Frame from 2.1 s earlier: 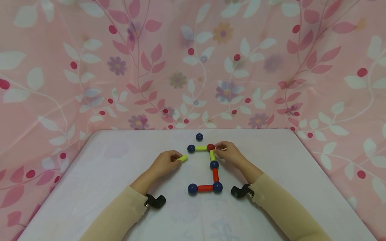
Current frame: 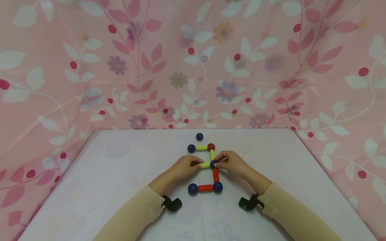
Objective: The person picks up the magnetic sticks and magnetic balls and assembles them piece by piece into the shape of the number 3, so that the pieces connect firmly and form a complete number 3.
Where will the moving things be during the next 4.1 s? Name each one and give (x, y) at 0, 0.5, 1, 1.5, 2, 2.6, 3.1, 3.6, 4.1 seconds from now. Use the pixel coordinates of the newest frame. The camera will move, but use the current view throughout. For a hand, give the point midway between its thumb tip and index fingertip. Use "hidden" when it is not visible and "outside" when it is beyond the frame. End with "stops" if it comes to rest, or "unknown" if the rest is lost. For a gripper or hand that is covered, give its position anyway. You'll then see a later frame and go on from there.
left hand: (201, 166) (202, 166) (202, 165) (202, 164) (200, 156) (197, 139) (198, 134) stops

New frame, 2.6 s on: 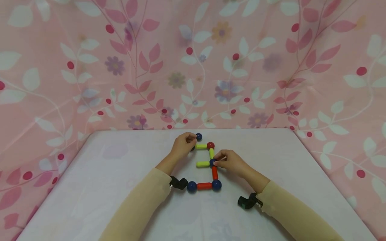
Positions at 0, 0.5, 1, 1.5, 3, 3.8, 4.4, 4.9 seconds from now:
dark blue magnetic ball: (198, 137) (198, 137) (199, 137) (199, 137) (192, 141) (188, 157) (189, 163) (192, 164)
left hand: (195, 139) (197, 134) (198, 136) (197, 135) (192, 141) (188, 157) (189, 164) (191, 164)

